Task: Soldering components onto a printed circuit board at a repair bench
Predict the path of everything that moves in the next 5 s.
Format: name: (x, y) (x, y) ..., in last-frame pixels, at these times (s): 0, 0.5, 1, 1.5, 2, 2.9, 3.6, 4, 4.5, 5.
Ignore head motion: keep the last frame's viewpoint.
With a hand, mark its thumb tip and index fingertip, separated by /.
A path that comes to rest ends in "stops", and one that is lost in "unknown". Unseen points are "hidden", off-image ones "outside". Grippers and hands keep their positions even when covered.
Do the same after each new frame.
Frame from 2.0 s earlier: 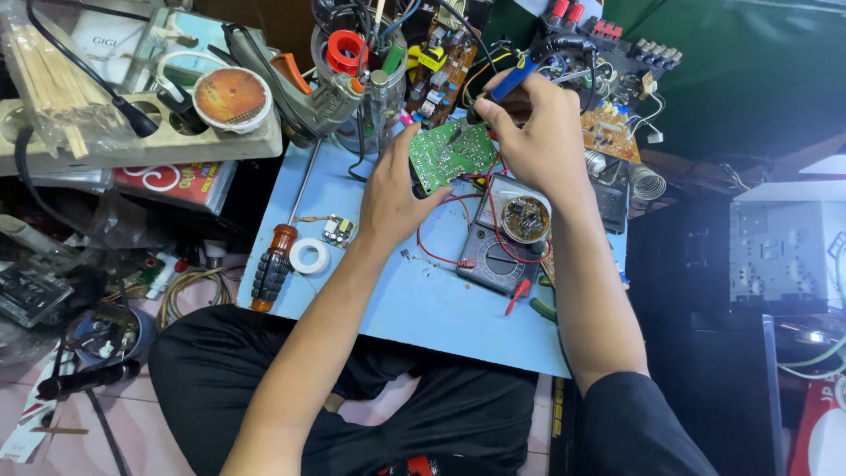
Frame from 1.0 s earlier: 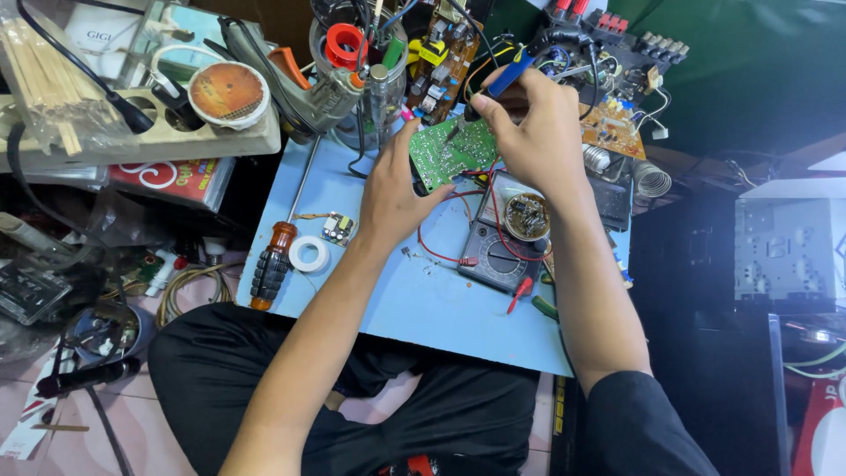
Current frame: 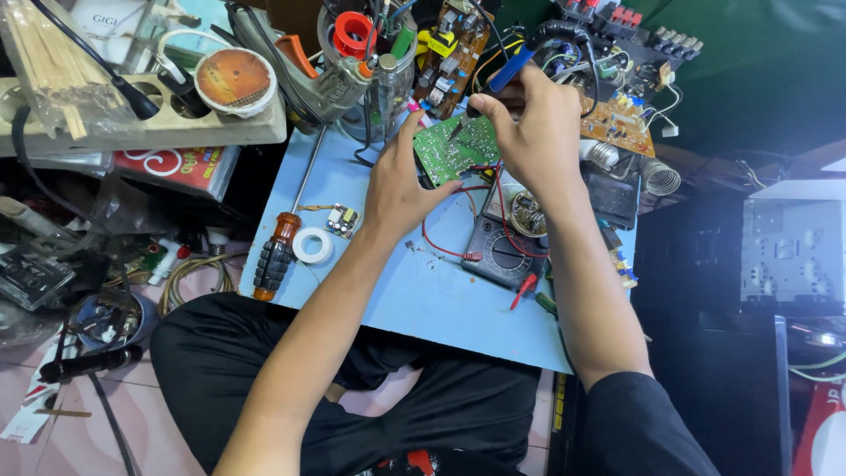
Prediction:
blue-handled soldering iron: (497, 85) (492, 90) (502, 94) (518, 83) (510, 89) stops
right hand: (474, 98)/(501, 94) (463, 101)/(511, 113) (480, 107)/(490, 100) (496, 92)/(508, 92) (490, 98)/(502, 95) (495, 101)/(502, 100) stops

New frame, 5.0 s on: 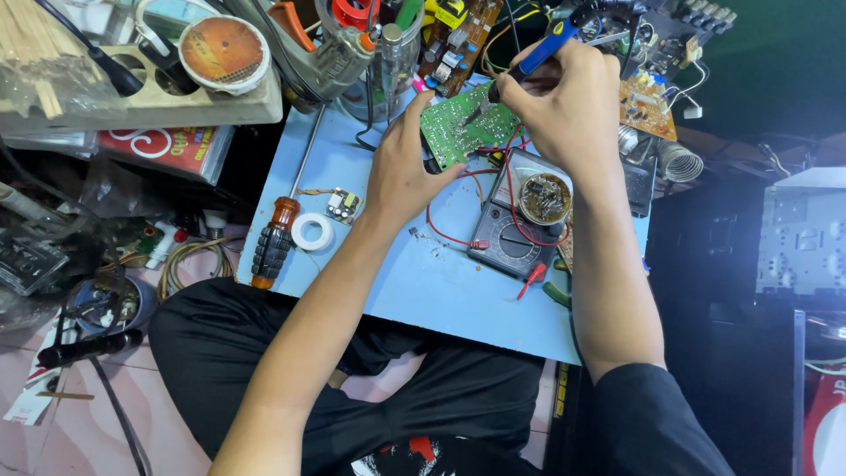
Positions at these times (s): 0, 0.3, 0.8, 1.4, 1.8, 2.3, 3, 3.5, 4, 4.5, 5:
right hand: (509, 79)/(513, 78) (499, 76)/(517, 81) (501, 81)/(521, 73) (499, 93)/(514, 75) (502, 85)/(518, 73) (494, 75)/(533, 87) (497, 69)/(520, 69) (498, 76)/(518, 64) (497, 87)/(504, 76) (498, 90)/(500, 77) (490, 84)/(523, 80)

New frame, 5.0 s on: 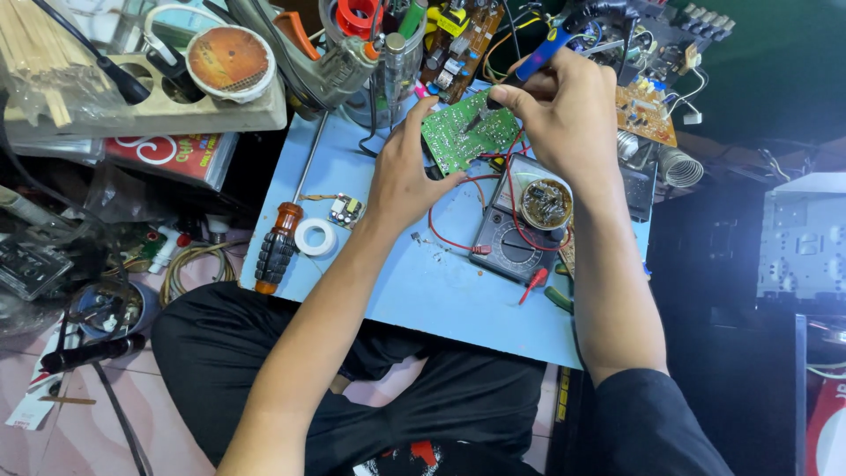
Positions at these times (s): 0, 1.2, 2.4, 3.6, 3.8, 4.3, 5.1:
right hand: (492, 91)/(524, 88) (507, 82)/(509, 76) (499, 95)/(501, 84) (478, 83)/(517, 86) (491, 77)/(516, 76) (499, 72)/(522, 76) (507, 75)/(513, 69)

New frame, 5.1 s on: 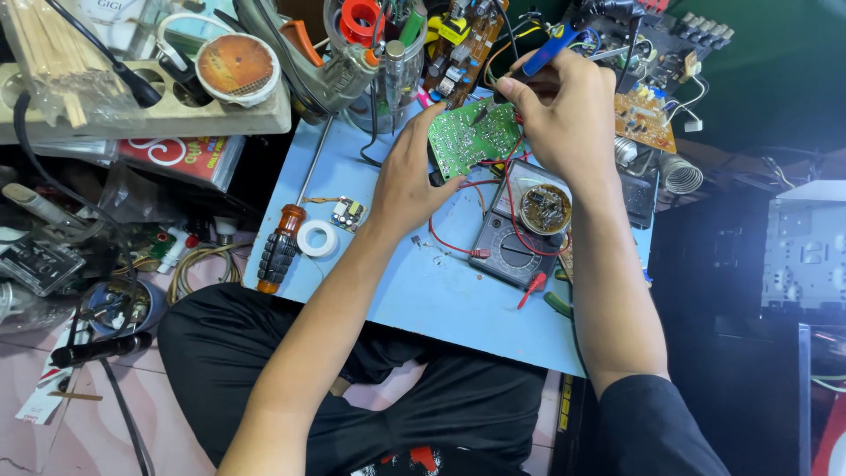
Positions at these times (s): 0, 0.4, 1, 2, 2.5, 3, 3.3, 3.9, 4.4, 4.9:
blue-handled soldering iron: (531, 67) (535, 70) (526, 50) (518, 62) (517, 63) (520, 60) (518, 60) (517, 62) (517, 72) (519, 74)
right hand: (503, 81)/(510, 75) (510, 90)/(510, 75) (500, 69)/(518, 70) (498, 75)/(513, 88) (496, 75)/(514, 93) (499, 72)/(509, 76) (497, 73)/(513, 88) (498, 72)/(505, 83) (495, 85)/(513, 101) (499, 90)/(508, 87)

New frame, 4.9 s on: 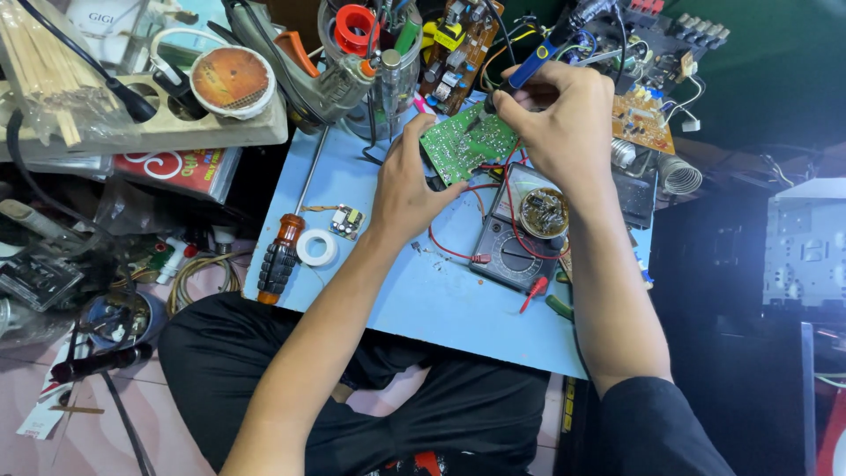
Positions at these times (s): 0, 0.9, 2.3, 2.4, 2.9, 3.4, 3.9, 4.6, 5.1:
blue-handled soldering iron: (517, 79) (510, 81) (552, 13) (558, 10) (583, 8) (534, 70) (512, 79) stops
left hand: (466, 186)/(433, 118) (462, 184)/(428, 111) (571, 246)/(580, 264) (574, 233)/(587, 234) (585, 251)/(598, 228) (480, 170)/(467, 128) (470, 179)/(441, 117) stops
right hand: (497, 96)/(506, 93) (492, 96)/(504, 99) (529, 16)/(539, 14) (533, 16)/(543, 15) (558, 11)/(570, 6) (518, 84)/(536, 93) (498, 92)/(517, 100) (501, 93)/(519, 103) (498, 90)/(516, 95)

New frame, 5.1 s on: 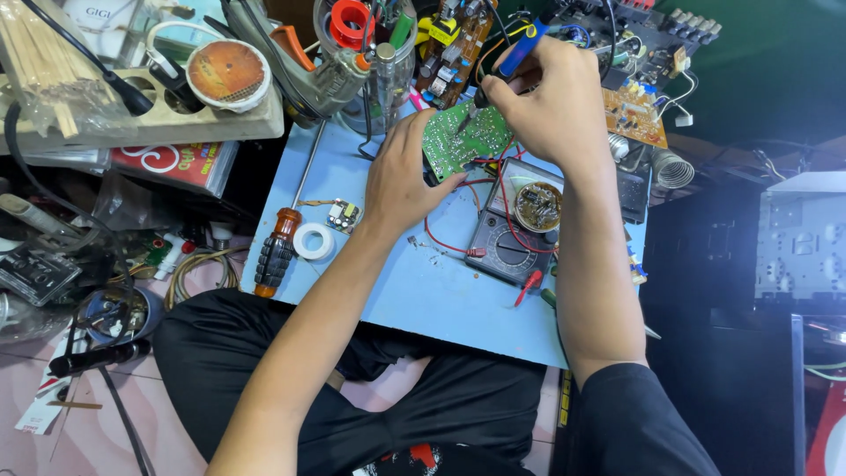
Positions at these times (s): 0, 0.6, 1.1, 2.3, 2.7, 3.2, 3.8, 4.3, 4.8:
right hand: (492, 82)/(511, 88) (490, 73)/(507, 77) (487, 70)/(505, 78) (488, 74)/(510, 85) (491, 70)/(506, 77) (497, 69)/(510, 74) (499, 71)/(508, 68) (499, 73)/(508, 68) (498, 73)/(512, 75)

